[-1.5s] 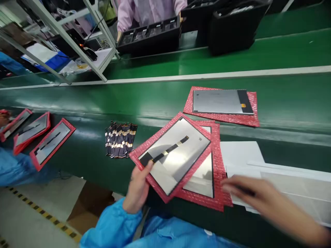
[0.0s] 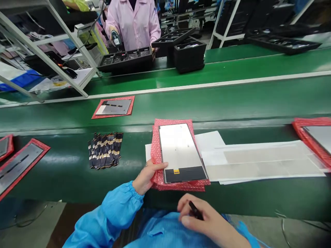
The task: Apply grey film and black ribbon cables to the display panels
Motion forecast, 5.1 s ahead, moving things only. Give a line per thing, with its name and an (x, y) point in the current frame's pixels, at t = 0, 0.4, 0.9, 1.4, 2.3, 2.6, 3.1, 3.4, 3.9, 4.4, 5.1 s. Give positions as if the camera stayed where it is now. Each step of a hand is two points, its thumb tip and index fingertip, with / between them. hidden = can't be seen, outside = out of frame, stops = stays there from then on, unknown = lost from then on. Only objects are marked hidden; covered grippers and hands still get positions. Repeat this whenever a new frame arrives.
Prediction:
display panel on red bubble wrap: (181, 152) (173, 161) (176, 154) stops
grey film piece: (218, 172) (218, 172) (218, 172) (230, 176) (217, 195) (197, 184) (188, 181) stops
left hand: (170, 162)/(168, 157) (153, 164)/(149, 165) (224, 185)/(239, 168) (223, 185)/(237, 168) (222, 151)/(235, 152) (176, 168)/(170, 179) (178, 177)/(170, 182) (176, 180)/(172, 186) (176, 182)/(171, 190) (175, 182)/(172, 189) (176, 182)/(174, 190)
right hand: (184, 213)/(185, 209) (288, 170)/(267, 179) (253, 169)/(249, 172) (247, 169)/(244, 175) (255, 200)/(261, 199) (224, 188)/(230, 186) (214, 180)/(219, 180) (209, 180)/(212, 182) (211, 181)/(211, 184) (210, 181)/(211, 184) (208, 181)/(210, 183)

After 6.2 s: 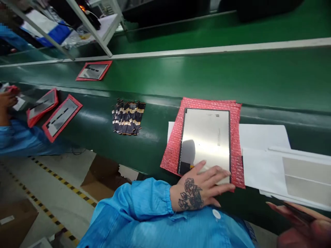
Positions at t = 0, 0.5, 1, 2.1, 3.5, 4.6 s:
grey film piece: (213, 175) (208, 174) (208, 174) (208, 174) (208, 174) (205, 177)
black ribbon cable: hidden hidden (134, 116) (228, 149) (212, 148) (192, 143)
left hand: (222, 206)/(230, 184) (138, 128)/(137, 131) (131, 119)/(128, 124) (189, 170)/(194, 166) (191, 175)/(194, 171) (173, 158)/(174, 155)

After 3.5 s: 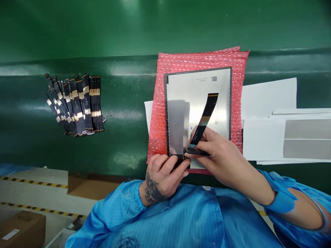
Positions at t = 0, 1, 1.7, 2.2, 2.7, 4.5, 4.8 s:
display panel on red bubble wrap: (199, 116) (194, 132) outside (50, 0) stops
grey film piece: (199, 164) (209, 176) (64, 8) (22, 18) stops
black ribbon cable: (203, 123) (188, 130) outside outside stops
black ribbon cable: hidden hidden hidden hidden (80, 97) (203, 110) (202, 111)
left hand: (185, 168)/(187, 161) (158, 161)/(159, 150) outside (34, 46)/(46, 63) (97, 115)/(82, 121) (172, 154)/(181, 148) (170, 153)/(181, 151)
right hand: (191, 149)/(190, 156) (225, 156)/(226, 165) (217, 178)/(205, 167) unknown

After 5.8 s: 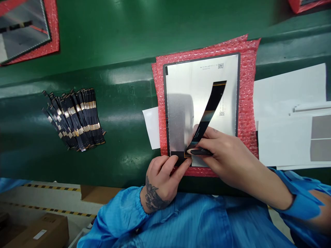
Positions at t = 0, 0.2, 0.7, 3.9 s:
black ribbon cable: (208, 115) (208, 115) (199, 111) outside
left hand: (175, 164)/(188, 160) (179, 165)/(188, 159) (185, 170)/(188, 155) unknown
right hand: (199, 148)/(192, 155) (199, 148)/(192, 154) (191, 143)/(194, 140) unknown

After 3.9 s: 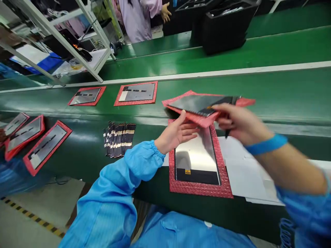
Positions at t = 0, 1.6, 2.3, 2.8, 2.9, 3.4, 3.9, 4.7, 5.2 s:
grey film piece: (289, 180) (289, 180) (275, 176) (255, 172) (237, 172) (214, 183) (199, 181) (192, 183) (193, 184)
left hand: (192, 115)/(197, 123) (293, 202)/(299, 172) (293, 200)/(295, 198) (283, 246)/(288, 234) (231, 214)/(231, 215) (193, 183)/(188, 187) (188, 180)/(185, 188) (190, 182)/(188, 189) (190, 182)/(188, 188)

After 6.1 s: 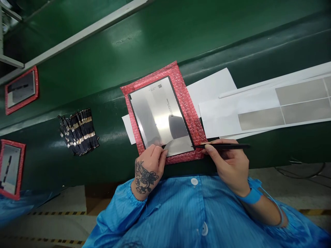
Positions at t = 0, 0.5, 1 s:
left hand: (164, 150)/(162, 156) (169, 159)/(162, 164) (200, 168)/(190, 139)
right hand: (206, 144)/(208, 143) (205, 145)/(208, 143) (228, 138)/(228, 141)

